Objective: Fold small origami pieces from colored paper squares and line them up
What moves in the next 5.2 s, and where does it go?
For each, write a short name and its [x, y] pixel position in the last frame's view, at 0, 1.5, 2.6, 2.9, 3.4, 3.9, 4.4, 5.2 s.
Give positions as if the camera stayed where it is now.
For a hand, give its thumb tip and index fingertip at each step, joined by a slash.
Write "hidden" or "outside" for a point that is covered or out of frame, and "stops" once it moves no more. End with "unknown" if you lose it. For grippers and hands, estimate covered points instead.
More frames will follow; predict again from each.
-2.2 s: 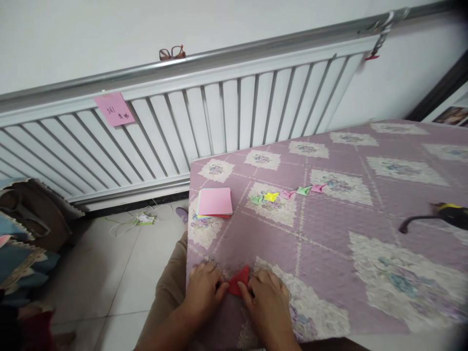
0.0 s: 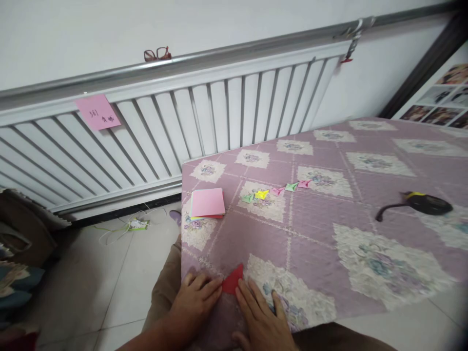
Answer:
red origami paper: [233, 280] [235, 283] [243, 293] [246, 302] [244, 308] [243, 311] [243, 313] [241, 301]
left hand: [215, 300]/[223, 290] [222, 292]/[228, 282] [236, 292]/[235, 286] [240, 299]/[240, 290] [237, 304]/[238, 294] [237, 306]/[238, 297] [235, 307]/[238, 298] [235, 294]/[236, 280]
right hand: [238, 329]/[231, 289] [240, 293]/[241, 264] [252, 287]/[244, 290] [249, 294]/[245, 295] [250, 300]/[247, 302] [249, 303]/[247, 305] [248, 301]/[247, 305] [248, 290]/[246, 296]

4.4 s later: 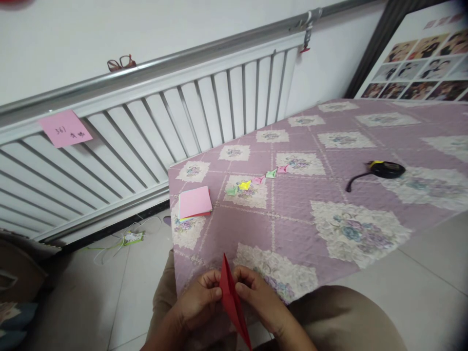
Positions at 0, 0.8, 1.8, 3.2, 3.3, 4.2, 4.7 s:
red origami paper: [230, 296] [230, 286] [226, 280] [230, 272] [232, 275] [236, 283] [243, 298]
left hand: [222, 292]/[226, 284] [222, 280]/[224, 268] [215, 279]/[234, 268] [214, 284]/[219, 284] [214, 288]/[221, 289] [225, 288]/[226, 292] [228, 294]/[230, 297]
right hand: [233, 284]/[235, 288] [235, 276]/[234, 281] [232, 293]/[224, 294] [240, 296]/[237, 293] [239, 300]/[231, 293] [242, 284]/[244, 281] [246, 278]/[237, 281]

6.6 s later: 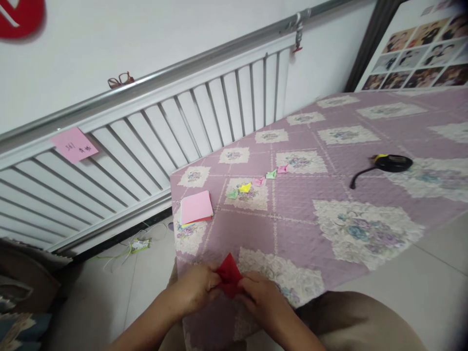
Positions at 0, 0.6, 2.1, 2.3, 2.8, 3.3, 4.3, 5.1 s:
red origami paper: [229, 274] [238, 265] [236, 268] [238, 267] [243, 270] [240, 268] [248, 273] [237, 270]
left hand: [221, 293]/[229, 296] [239, 289]/[242, 275] [229, 278]/[233, 263] [233, 279]/[236, 263] [231, 271]/[232, 262] [227, 271]/[228, 261] [234, 283]/[241, 268] [223, 262]/[222, 258]
right hand: [239, 294]/[236, 297] [243, 278]/[238, 275] [232, 293]/[230, 282] [235, 287]/[230, 282] [241, 286]/[235, 262] [245, 277]/[239, 266] unknown

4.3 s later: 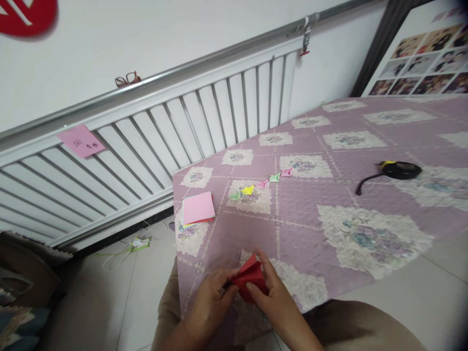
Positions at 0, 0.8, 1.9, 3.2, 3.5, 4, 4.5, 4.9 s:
red origami paper: [249, 277] [238, 274] [242, 275] [234, 262] [238, 262] [238, 265] [238, 273] [239, 277]
left hand: [235, 286]/[242, 271] [224, 265]/[224, 261] [231, 271]/[234, 267] [229, 270]/[225, 270] [233, 275]/[232, 274] [239, 284]/[239, 288] [237, 285]/[244, 284] [243, 291]/[249, 285]

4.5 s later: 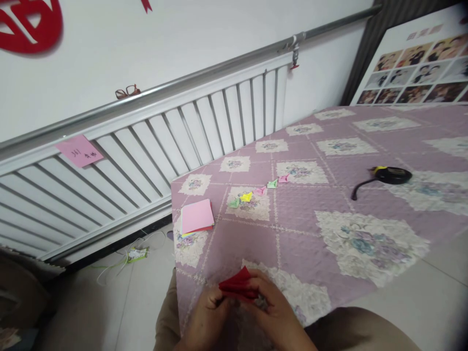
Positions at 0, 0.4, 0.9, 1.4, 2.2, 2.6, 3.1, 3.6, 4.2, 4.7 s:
red origami paper: [238, 285] [239, 288] [243, 289] [245, 289] [235, 273] [233, 274] [231, 282] [233, 287] [237, 290] [236, 302]
left hand: [238, 298]/[245, 296] [244, 303]/[250, 296] [249, 308]/[252, 314] [250, 309]/[251, 321] [239, 290]/[240, 306] [240, 294]/[242, 307] [232, 283]/[232, 276] [239, 292]/[237, 283] [232, 287]/[225, 268] [234, 288]/[233, 289]
right hand: [241, 299]/[238, 291] [244, 293]/[241, 296] [248, 281]/[245, 289] [251, 278]/[249, 283] [238, 286]/[236, 289] [242, 288]/[242, 294] [243, 288]/[246, 295] [246, 286]/[248, 289] [248, 280]/[247, 289] [244, 290]/[245, 299]

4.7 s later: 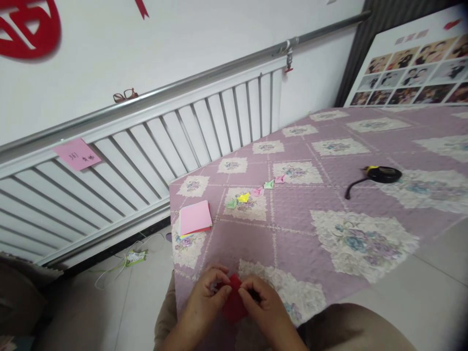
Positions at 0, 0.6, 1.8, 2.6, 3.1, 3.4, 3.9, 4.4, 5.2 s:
red origami paper: [233, 300] [238, 309] [241, 313] [237, 309] [232, 299] [231, 298] [232, 298] [232, 294] [228, 287]
left hand: [230, 287]/[230, 288] [234, 286]/[231, 292] [232, 292]/[231, 296] [231, 283]/[231, 291] [222, 274]/[221, 284] [219, 272]/[221, 282] [218, 273]/[223, 281] [216, 270]/[222, 279] [212, 265]/[216, 272]
right hand: [241, 288]/[242, 297] [241, 287]/[242, 299] [240, 287]/[241, 294] [240, 290]/[241, 298] [243, 282]/[245, 295] [241, 281]/[242, 294] [242, 278]/[243, 292] [240, 281]/[243, 296] [234, 294]/[241, 306]

